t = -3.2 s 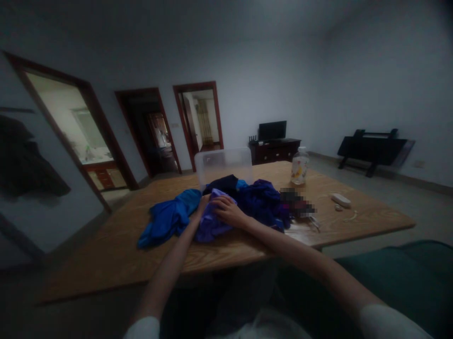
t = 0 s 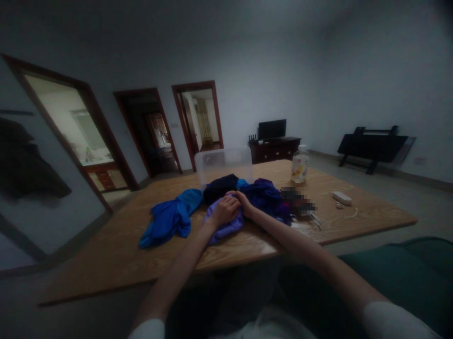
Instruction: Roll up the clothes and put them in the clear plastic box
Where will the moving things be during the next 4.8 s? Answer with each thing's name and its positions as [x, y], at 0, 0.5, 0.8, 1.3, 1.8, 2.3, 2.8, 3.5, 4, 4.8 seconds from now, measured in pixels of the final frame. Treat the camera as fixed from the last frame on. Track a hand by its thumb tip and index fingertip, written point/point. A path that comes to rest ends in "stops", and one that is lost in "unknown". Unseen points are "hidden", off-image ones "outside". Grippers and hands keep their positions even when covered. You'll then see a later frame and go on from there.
left hand: [238, 208]/[240, 208] [240, 210]/[241, 204] [232, 201]/[231, 199] [221, 194]/[220, 194] [223, 195]/[220, 189] [224, 197]/[223, 197] stops

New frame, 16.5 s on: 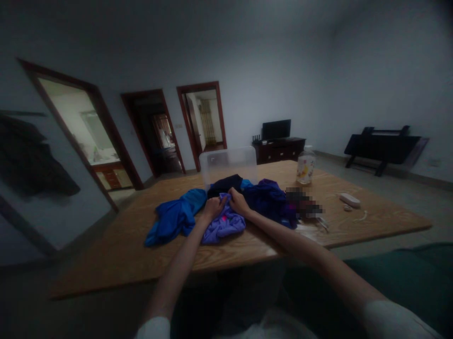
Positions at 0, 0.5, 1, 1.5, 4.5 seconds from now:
left hand: [225, 198]/[222, 203] [224, 199]/[222, 196] [223, 201]/[223, 197] [223, 200]/[223, 197] [238, 199]/[234, 200]
right hand: [231, 198]/[228, 196] [226, 199]/[225, 196] [222, 204]/[223, 197] [224, 201]/[222, 197] [227, 198]/[225, 199]

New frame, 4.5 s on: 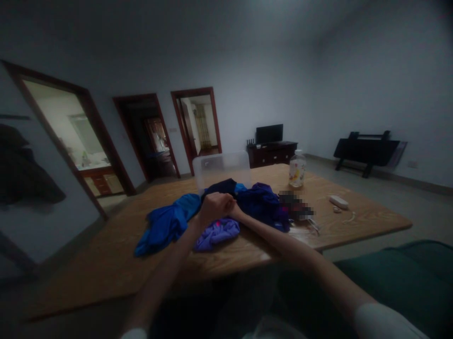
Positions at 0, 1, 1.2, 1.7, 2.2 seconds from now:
left hand: [232, 203]/[228, 205] [219, 202]/[219, 207] [220, 202]/[220, 207] [220, 202]/[219, 207] [217, 200]/[218, 203]

